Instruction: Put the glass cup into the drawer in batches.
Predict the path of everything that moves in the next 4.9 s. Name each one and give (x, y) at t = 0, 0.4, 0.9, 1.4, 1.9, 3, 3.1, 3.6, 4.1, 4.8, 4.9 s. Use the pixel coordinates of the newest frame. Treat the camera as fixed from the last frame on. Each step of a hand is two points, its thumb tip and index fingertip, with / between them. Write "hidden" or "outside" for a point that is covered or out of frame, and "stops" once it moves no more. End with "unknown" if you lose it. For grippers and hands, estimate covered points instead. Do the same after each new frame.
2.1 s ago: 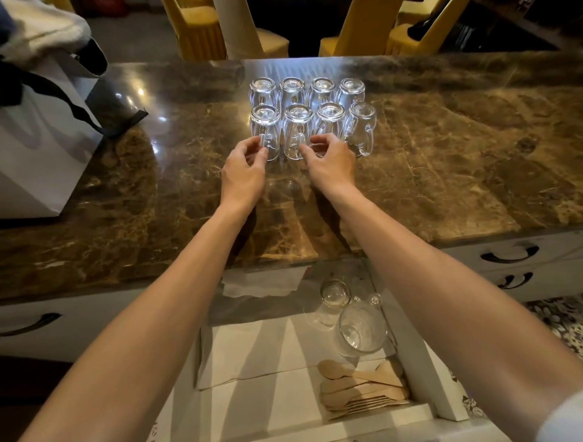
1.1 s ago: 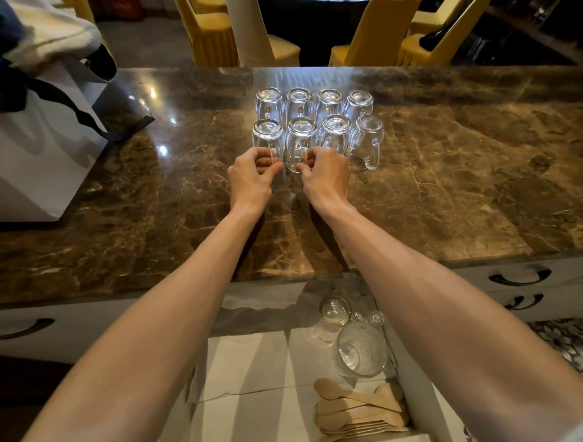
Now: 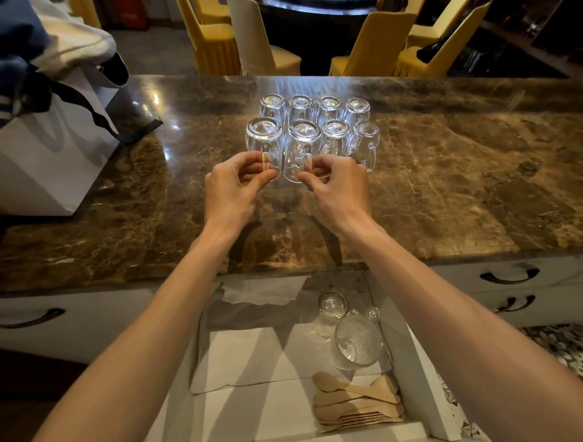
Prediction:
small clear glass cup with handle: (264, 146) (259, 158) (238, 203) (227, 244) (220, 332) (223, 320) (222, 320) (213, 302) (213, 300) (215, 305) (215, 305)
small clear glass cup with handle: (302, 150) (301, 162) (286, 197) (280, 235) (275, 314) (257, 314) (256, 314) (244, 307) (237, 309) stops
left hand: (277, 172)/(267, 151) (266, 187)/(259, 163) (242, 243)/(238, 215) (230, 294)/(227, 259) (220, 401)/(220, 359) (235, 349)/(225, 340) (237, 348)/(227, 341) (226, 327)/(220, 322) (218, 320)/(214, 317) (227, 321)/(227, 312) (228, 318)/(226, 308)
right hand: (298, 171)/(302, 170) (298, 187)/(303, 180) (286, 232)/(290, 222) (286, 278)/(288, 262) (279, 369)/(281, 350) (255, 348)/(261, 349) (253, 345)/(259, 347) (241, 340)/(243, 340) (240, 335)/(241, 334) (235, 350)/(241, 341) (239, 347)/(246, 333)

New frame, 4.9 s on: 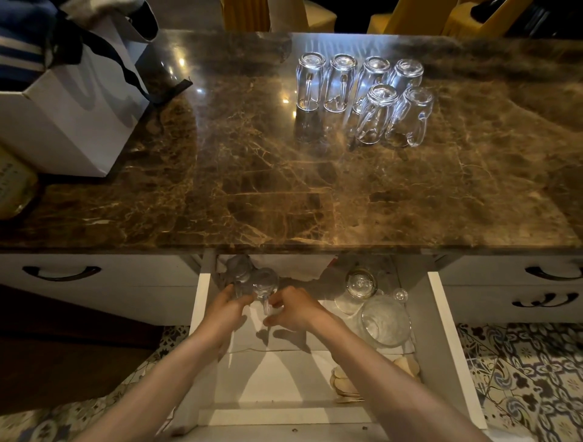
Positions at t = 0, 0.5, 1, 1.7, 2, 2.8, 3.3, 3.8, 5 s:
small clear glass cup with handle: (376, 114) (376, 114) (376, 114) (376, 114) (380, 113) (375, 117) (369, 123) (354, 143) (301, 288)
small clear glass cup with handle: (411, 117) (411, 117) (411, 117) (411, 117) (413, 116) (407, 125) (402, 133) (397, 149) (346, 283)
left hand: (255, 290)/(252, 280) (266, 244)/(279, 240) (314, 143)/(321, 136) (371, 122)/(365, 109) (374, 125)/(370, 115) (372, 136)/(367, 124) (364, 142)/(359, 130) (344, 170)/(345, 154) (289, 337)/(292, 324)
right hand: (264, 318)/(270, 306) (294, 286)/(293, 282) (352, 152)/(353, 146) (417, 129)/(423, 123) (413, 132)/(416, 129) (410, 138)/(409, 137) (404, 150)/(404, 145) (398, 174)/(399, 164) (342, 329)/(346, 310)

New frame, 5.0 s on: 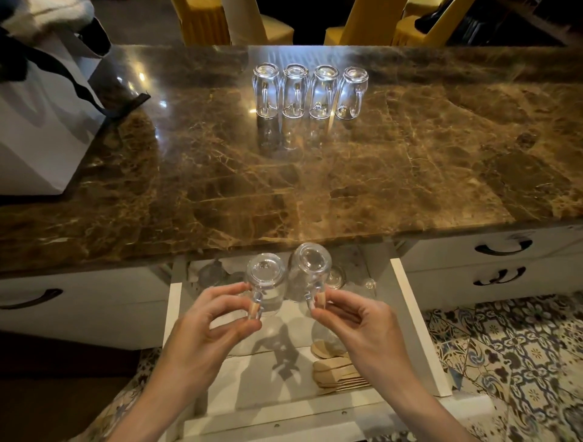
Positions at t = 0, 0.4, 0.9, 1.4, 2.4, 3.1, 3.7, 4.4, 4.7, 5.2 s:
small clear glass cup with handle: (309, 272) (298, 293) (294, 294) (297, 286) (296, 277) stops
left hand: (260, 329)/(262, 317) (262, 323)/(262, 316) (268, 306)/(266, 301) (272, 303)/(271, 298) (274, 313)/(272, 303) (282, 305)/(277, 289) (266, 190)/(273, 181) (255, 101)/(254, 94) (259, 105)/(257, 98) (271, 100)/(266, 96)
right hand: (311, 317)/(311, 298) (299, 335)/(299, 323) (294, 325)/(291, 319) (295, 314)/(289, 312) (288, 301)/(293, 295) (283, 299)/(285, 290) (293, 198)/(290, 188) (302, 106)/(313, 101) (297, 104)/(307, 95) (292, 101)/(297, 98)

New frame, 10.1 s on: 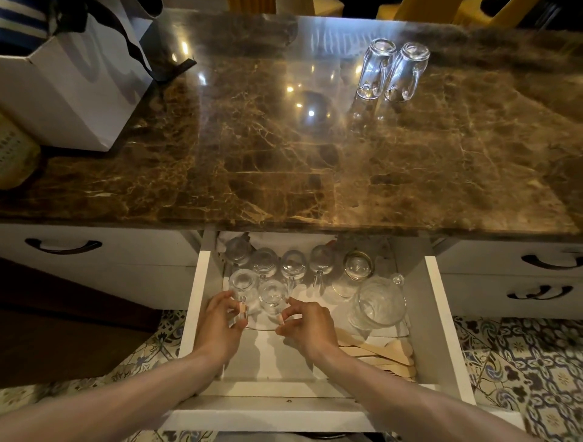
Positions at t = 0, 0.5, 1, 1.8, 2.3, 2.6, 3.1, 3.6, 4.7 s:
left hand: (244, 316)/(244, 311) (252, 306)/(251, 307) (256, 316)/(249, 301) (289, 228)/(298, 212) (327, 140)/(335, 129) (342, 105)/(345, 97) (362, 87)/(354, 78) (386, 84)/(368, 70) (389, 82)/(379, 76)
right hand: (281, 333)/(280, 323) (264, 326)/(272, 316) (266, 323)/(278, 310) (344, 230)/(338, 217) (401, 123)/(401, 116) (414, 86)/(415, 81) (416, 75)/(432, 74) (408, 79)/(419, 73) (403, 86)/(399, 86)

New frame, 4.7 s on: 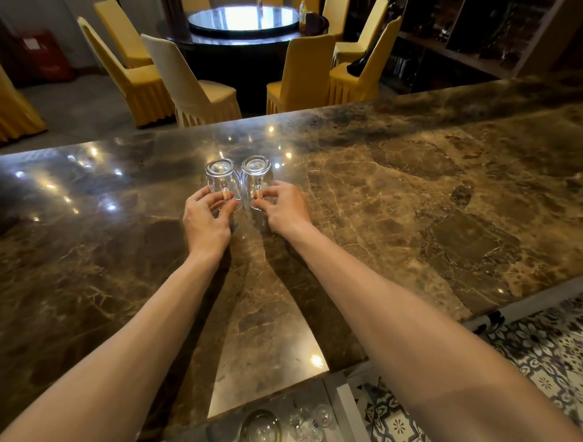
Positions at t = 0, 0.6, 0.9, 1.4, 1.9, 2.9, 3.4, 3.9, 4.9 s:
small clear glass cup with handle: (223, 182) (216, 188) (205, 193) (183, 216) (149, 294) outside outside outside outside
small clear glass cup with handle: (257, 180) (250, 174) (242, 179) (229, 203) (211, 281) outside outside outside outside
left hand: (236, 199)/(229, 192) (229, 207)/(219, 195) (217, 216)/(207, 203) (186, 252)/(180, 232) (143, 352)/(138, 319) outside outside outside outside
right hand: (253, 199)/(251, 198) (248, 197)/(246, 192) (238, 205)/(237, 199) (223, 241)/(223, 230) (203, 348)/(204, 320) outside outside outside outside

